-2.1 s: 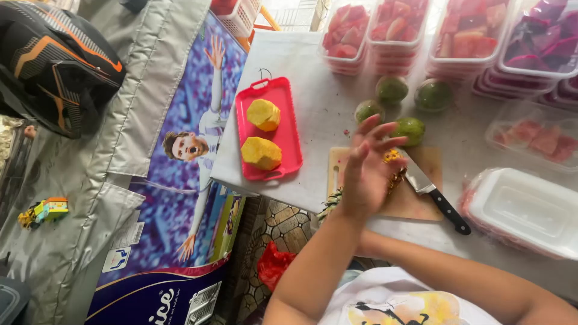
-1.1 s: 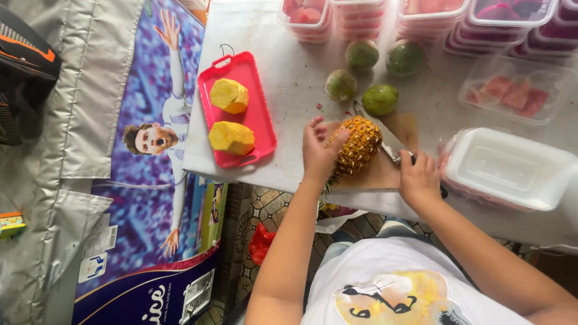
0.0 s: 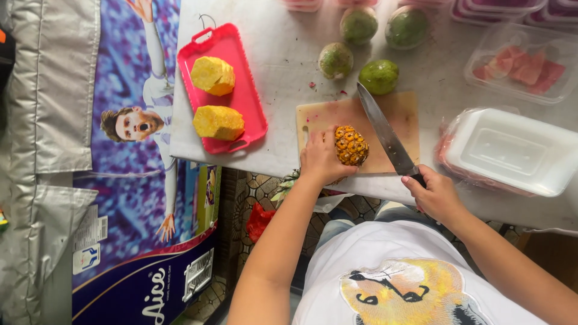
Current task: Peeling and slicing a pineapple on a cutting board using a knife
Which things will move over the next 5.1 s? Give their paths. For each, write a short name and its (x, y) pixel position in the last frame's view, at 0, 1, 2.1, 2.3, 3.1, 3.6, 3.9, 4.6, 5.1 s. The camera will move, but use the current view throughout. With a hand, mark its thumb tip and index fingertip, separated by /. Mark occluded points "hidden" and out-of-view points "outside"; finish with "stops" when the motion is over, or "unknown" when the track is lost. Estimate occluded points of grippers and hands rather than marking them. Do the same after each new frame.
pineapple being peeled: (346, 147) (363, 143) (361, 139) (363, 139) (359, 137) (357, 136) (358, 137) (357, 138) (350, 147)
black-handled kitchen knife: (397, 153) (402, 156) (378, 124) (384, 122) (397, 141) (393, 137) (384, 126) (386, 134) (399, 131)
left hand: (357, 172)/(335, 125) (367, 169)/(345, 124) (368, 164)/(345, 121) (368, 166)/(344, 121) (370, 162)/(344, 119) (366, 158)/(344, 118) (365, 160)/(346, 119) (363, 163)/(347, 119) (355, 170)/(342, 124)
right hand: (406, 178)/(410, 188) (415, 190)/(429, 191) (397, 158)/(401, 157) (398, 156)/(402, 153) (420, 182)/(419, 173) (413, 179)/(412, 168) (397, 164)/(396, 157) (392, 174)/(398, 168) (388, 166)/(396, 164)

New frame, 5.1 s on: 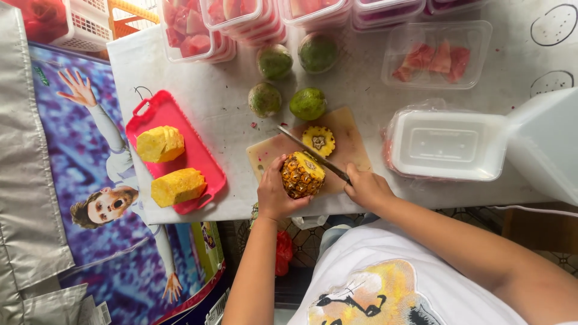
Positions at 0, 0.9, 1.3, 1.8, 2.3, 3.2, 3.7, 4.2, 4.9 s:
pineapple being peeled: (302, 175) (280, 169) (286, 170) (283, 167) (287, 169) (278, 175) (290, 163) (289, 169) (292, 164)
black-handled kitchen knife: (325, 162) (315, 126) (339, 160) (275, 181) (276, 186) (280, 169) (300, 196) (306, 195) (290, 191)
round pineapple end slice: (318, 141) (304, 161) (300, 217) (272, 264) hidden hidden hidden hidden hidden
left hand: (311, 198)/(284, 159) (277, 187)/(249, 177) (317, 219)/(300, 206) (302, 239)/(301, 236) (315, 217)/(318, 223) (262, 258)/(274, 240) (296, 202)/(273, 189) (299, 202)/(271, 197) (294, 200)/(280, 191)
right hand: (344, 182)/(352, 177) (326, 156)/(325, 146) (349, 193)/(345, 189) (301, 190)/(293, 184) (306, 191)/(297, 185) (307, 192)/(303, 184) (323, 215)/(335, 208) (334, 217)/(345, 208) (324, 203)/(323, 202)

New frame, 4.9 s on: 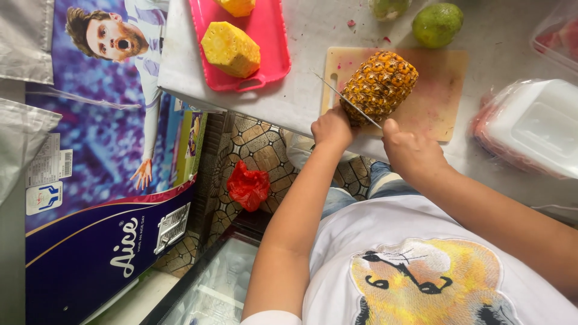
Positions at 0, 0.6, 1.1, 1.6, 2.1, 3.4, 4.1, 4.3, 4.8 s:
pineapple being peeled: (379, 87) (380, 88) (382, 91) (384, 91) (389, 93) (386, 92) (397, 86) stops
black-handled kitchen knife: (363, 114) (380, 129) (367, 122) (359, 118) (379, 133) (388, 137) (398, 125) (399, 132) (405, 130)
leafy pineapple crown: hidden hidden hidden hidden hidden hidden (305, 165) (286, 186) (321, 190)
left hand: (356, 128)/(340, 113) (345, 127)/(338, 115) (347, 129)/(341, 119) (352, 133)/(343, 115) (356, 135)/(347, 127) (357, 136)/(350, 123) (317, 156)/(312, 147) (290, 171)/(279, 178) (327, 180)/(325, 186)
right hand: (397, 141)/(396, 140) (405, 157)/(409, 154) (388, 146)/(400, 147) (383, 134)/(386, 135) (393, 153)/(408, 156) (391, 145)/(404, 143) (410, 147)/(425, 136) (412, 151)/(421, 137) (407, 146)/(412, 135)

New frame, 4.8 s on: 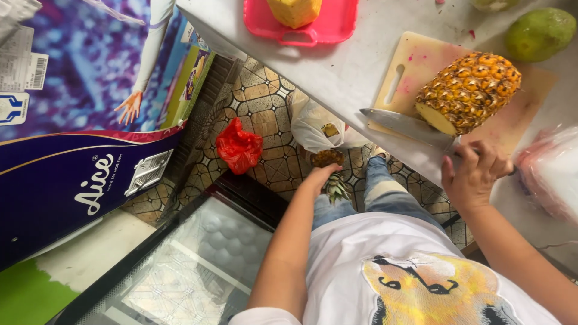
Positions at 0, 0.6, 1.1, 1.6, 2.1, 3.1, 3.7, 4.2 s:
leafy pineapple crown: (331, 175) (346, 173) (374, 177) (339, 145) hidden hidden hidden hidden
white plastic scrap bag: (321, 127) (321, 127) (321, 127) (317, 116) (320, 119) (328, 142) stops
left hand: (342, 167)/(335, 172) (328, 163)/(340, 181) (345, 163)/(344, 155) (313, 122)/(314, 120) (318, 118)/(312, 117) (303, 126)/(305, 125) (498, 133)/outside outside
right hand: (449, 157)/(460, 148) (347, 187)/(353, 168) (370, 183)/(382, 174) (338, 155)/(344, 142) (335, 147)/(343, 146) (327, 185)/(337, 172) (300, 222)/(307, 183) (384, 208)/(386, 177)

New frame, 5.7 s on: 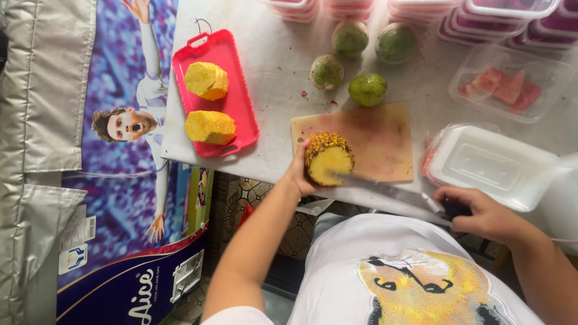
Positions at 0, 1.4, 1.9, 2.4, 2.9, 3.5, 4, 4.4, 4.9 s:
pineapple being peeled: (329, 159) (338, 157) (340, 155) (338, 154) (336, 155) stops
black-handled kitchen knife: (405, 196) (379, 156) (381, 163) (381, 166) (340, 142) (343, 146) (341, 152) (331, 148) (339, 153)
left hand: (310, 139)/(338, 152) (354, 185)/(315, 136) (338, 184)/(321, 135) (348, 182)/(316, 139) stops
right hand: (456, 225)/(434, 208) (400, 191)/(403, 180) (398, 194)/(402, 180) (397, 195)/(405, 190) (363, 166)/(365, 165) (372, 168)/(373, 169) (379, 175)/(375, 173) (370, 164)/(366, 163) (371, 171)/(373, 167)

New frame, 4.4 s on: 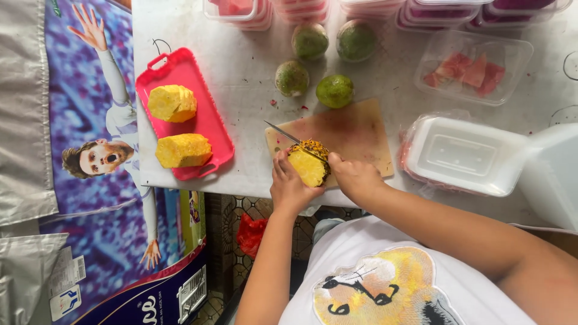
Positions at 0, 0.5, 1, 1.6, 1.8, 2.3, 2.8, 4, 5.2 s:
black-handled kitchen knife: (311, 152) (321, 154) (334, 159) (330, 157) (329, 156) (346, 160) (337, 171) (331, 165) (332, 158)
left hand: (323, 189)/(288, 152) (323, 190)/(287, 152) (323, 190)/(288, 152) (321, 190)/(288, 151) (317, 194)/(285, 152) (294, 199)/(287, 138) (321, 195)/(287, 152) (318, 196)/(287, 154) (314, 198)/(285, 154)
right hand: (346, 167)/(342, 167) (349, 174)/(350, 169) (361, 179)/(363, 174) (354, 174)/(356, 169) (349, 170)/(352, 165) (367, 185)/(376, 182) (365, 193)/(372, 186) (361, 182)/(359, 181) (360, 176)/(360, 174)

